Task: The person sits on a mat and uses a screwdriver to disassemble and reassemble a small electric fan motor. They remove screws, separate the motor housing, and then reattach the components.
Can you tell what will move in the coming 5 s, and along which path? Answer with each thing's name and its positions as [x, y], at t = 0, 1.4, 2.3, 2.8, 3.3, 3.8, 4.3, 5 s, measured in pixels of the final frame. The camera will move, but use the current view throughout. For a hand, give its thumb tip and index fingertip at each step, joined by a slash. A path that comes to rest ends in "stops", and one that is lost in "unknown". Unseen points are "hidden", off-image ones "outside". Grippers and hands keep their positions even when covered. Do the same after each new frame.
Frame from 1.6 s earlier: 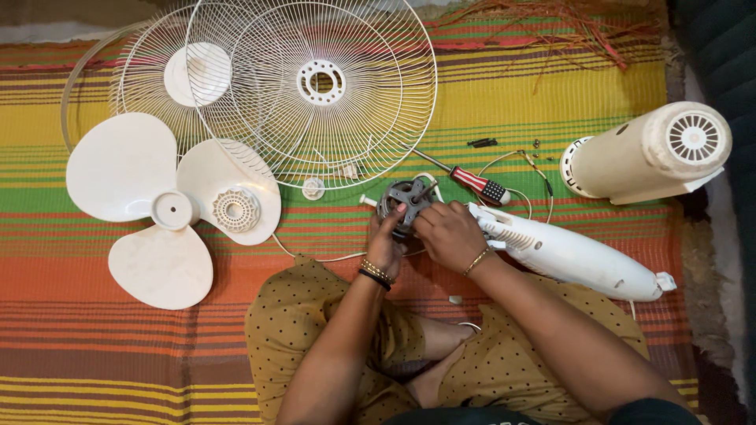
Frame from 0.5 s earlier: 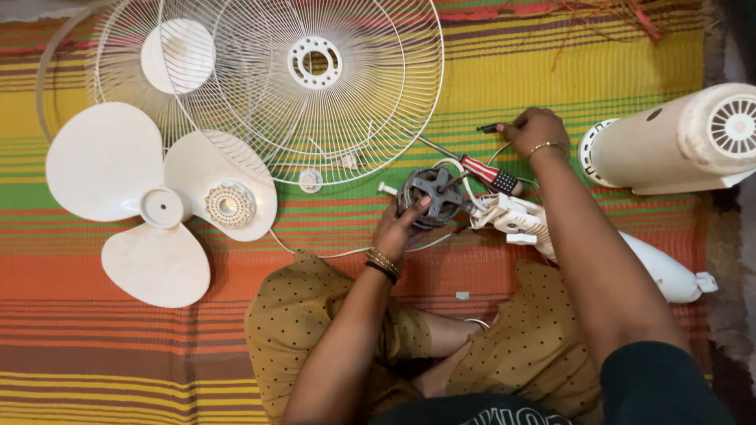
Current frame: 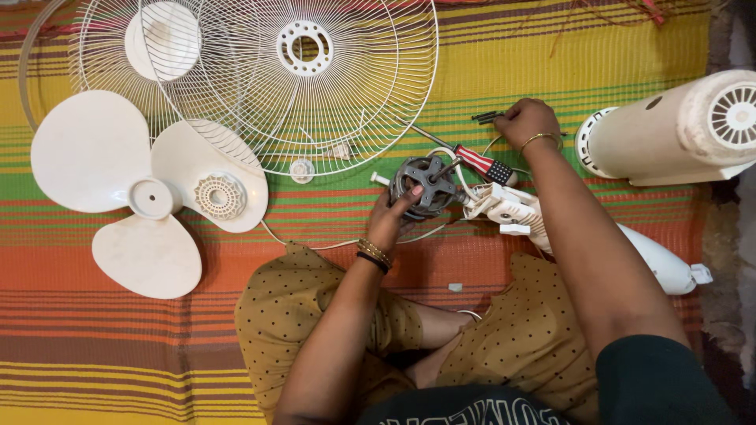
grey metal fan motor: [423, 188] [426, 186] [427, 179] [428, 179] [426, 186] [420, 209] [417, 201] [417, 197]
long black screw: [486, 116] outside outside hidden hidden hidden hidden hidden
left hand: [418, 190]/[398, 187] [418, 193]/[411, 178] [418, 188]/[416, 169] [419, 188]/[417, 170] [417, 194]/[415, 174] [420, 214]/[416, 194] [420, 210]/[413, 195] [419, 209]/[410, 196]
right hand: [497, 121]/[510, 120] [596, 367]/[587, 342] outside outside [461, 340]/[462, 324] [429, 203]/[418, 198] [414, 213]/[404, 207] [420, 212]/[410, 210]

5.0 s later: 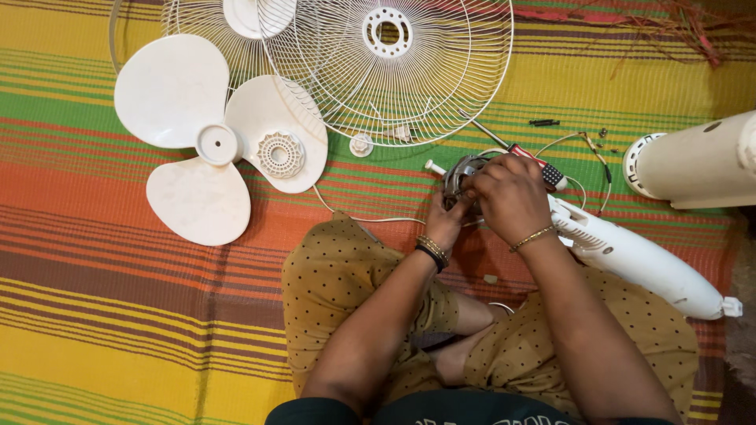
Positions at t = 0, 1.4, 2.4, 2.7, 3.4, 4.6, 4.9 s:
grey metal fan motor: [470, 182] [472, 186] [491, 184] [476, 190] stops
long black screw: hidden hidden [392, 161] [410, 168] [465, 186] hidden hidden
left hand: [473, 192]/[461, 181] [469, 197]/[459, 183] [471, 203]/[456, 187] [474, 206]/[455, 189] [470, 202]/[441, 185] [465, 205]/[438, 190] [464, 204]/[438, 189]
right hand: [481, 191]/[471, 187] [477, 194]/[478, 190] [420, 175]/[422, 172] [388, 167]/[390, 165] [476, 190]/[476, 184] [470, 198]/[459, 191] [465, 192]/[466, 186]

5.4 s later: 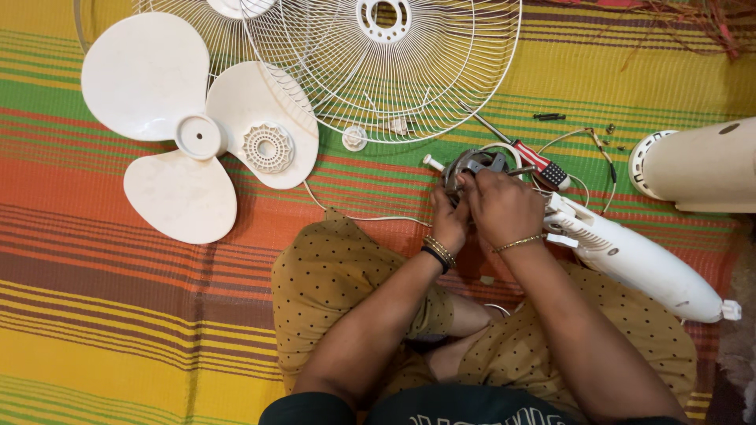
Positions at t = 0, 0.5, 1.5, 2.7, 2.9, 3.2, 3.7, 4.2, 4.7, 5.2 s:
grey metal fan motor: [477, 177] [478, 176] [477, 173] [474, 171] [464, 168] [462, 179] [470, 178] [474, 177] stops
screwdriver with stars-and-stripes handle: [526, 152] [526, 152] [526, 152] [526, 152] [526, 152] [526, 152] [512, 146] [701, 97] [616, 169] [614, 166]
left hand: [471, 190]/[445, 175] [472, 187]/[445, 174] [471, 187]/[444, 171] [465, 186]/[444, 171] [456, 184]/[444, 173] [458, 185]/[447, 172] [463, 184]/[454, 171] [470, 182]/[449, 169] stops
right hand: [462, 178]/[483, 191] [465, 184]/[481, 188] [461, 178]/[483, 184] [463, 182]/[485, 185] [468, 186]/[476, 184] [507, 174]/[522, 176] [535, 180]/[547, 164] [739, 136]/outside [678, 180]/[751, 146] [671, 184]/[744, 142]

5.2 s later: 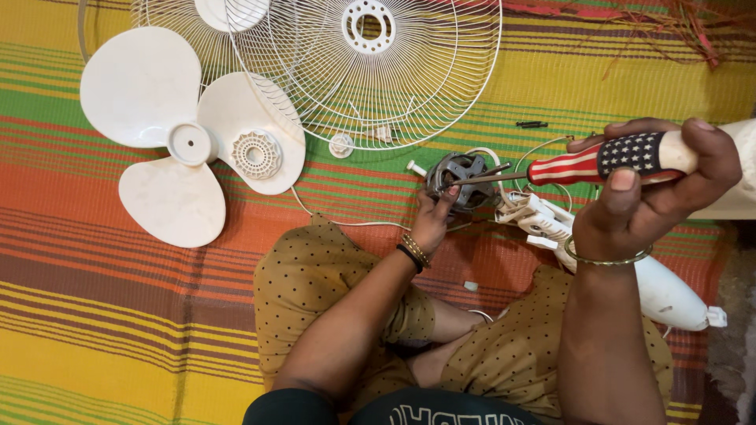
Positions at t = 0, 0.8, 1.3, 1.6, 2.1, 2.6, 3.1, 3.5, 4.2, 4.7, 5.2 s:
screwdriver with stars-and-stripes handle: [575, 166] [573, 156] [570, 155] [579, 152] [567, 161] [566, 181] [567, 167] [574, 169] [567, 174] [564, 174] [574, 159]
right hand: [619, 178]/[684, 138] [603, 174]/[698, 103] [595, 173]/[678, 115] [599, 170]/[695, 109] [593, 186]/[686, 112] [581, 181]/[666, 134] [593, 181]/[693, 118] [600, 185]/[682, 116] [576, 185]/[659, 126] [580, 181]/[658, 126] [589, 172]/[687, 102]

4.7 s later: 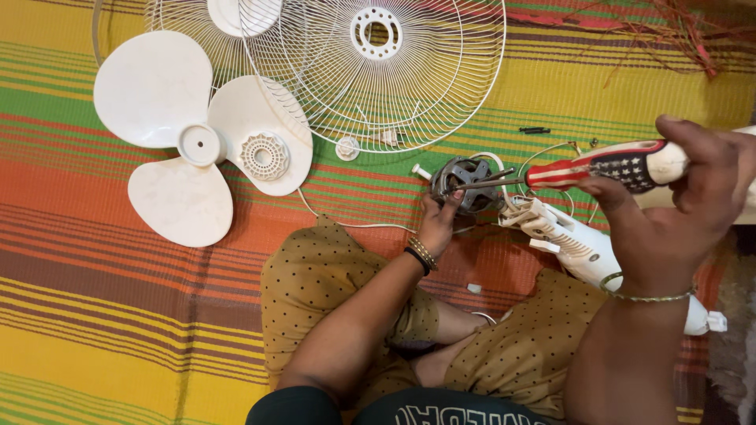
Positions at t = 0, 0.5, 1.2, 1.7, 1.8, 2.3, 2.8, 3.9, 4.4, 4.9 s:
screwdriver with stars-and-stripes handle: [571, 174] [581, 159] [566, 163] [579, 181] [582, 170] [574, 167] [571, 155] [572, 174] [532, 178] [518, 199]
right hand: [587, 180]/[664, 125] [595, 171]/[692, 102] [580, 186]/[683, 123] [589, 184]/[672, 122] [602, 180]/[693, 111] [592, 186]/[686, 112] [615, 178]/[694, 102] [588, 178]/[649, 137] [554, 168]/[619, 136] [526, 186]/[597, 146]

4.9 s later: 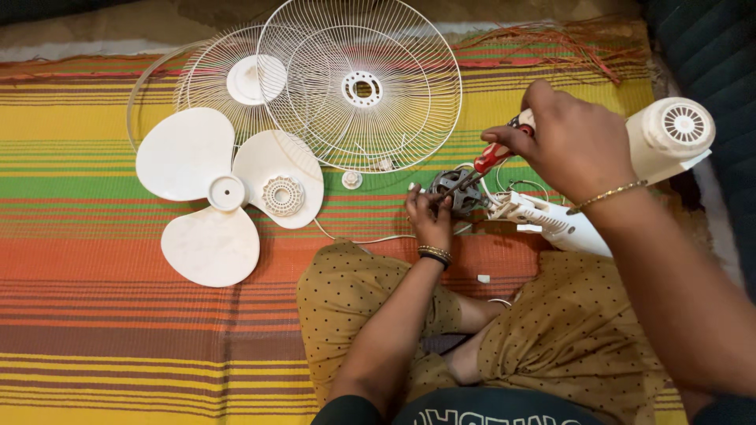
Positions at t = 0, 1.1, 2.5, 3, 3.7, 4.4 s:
screwdriver with stars-and-stripes handle: [493, 156] [510, 157] [509, 147] [509, 160] [473, 116] [620, 112]
left hand: [447, 198]/[437, 197] [441, 208]/[443, 198] [445, 204]/[445, 200] [445, 199]/[445, 190] [440, 213]/[449, 203] [451, 198]/[449, 194]
right hand: [495, 143]/[531, 106] [529, 164]/[529, 115] [541, 156]/[564, 93] [522, 169]/[553, 129] [487, 162]/[507, 91] [615, 102]/[638, 82]

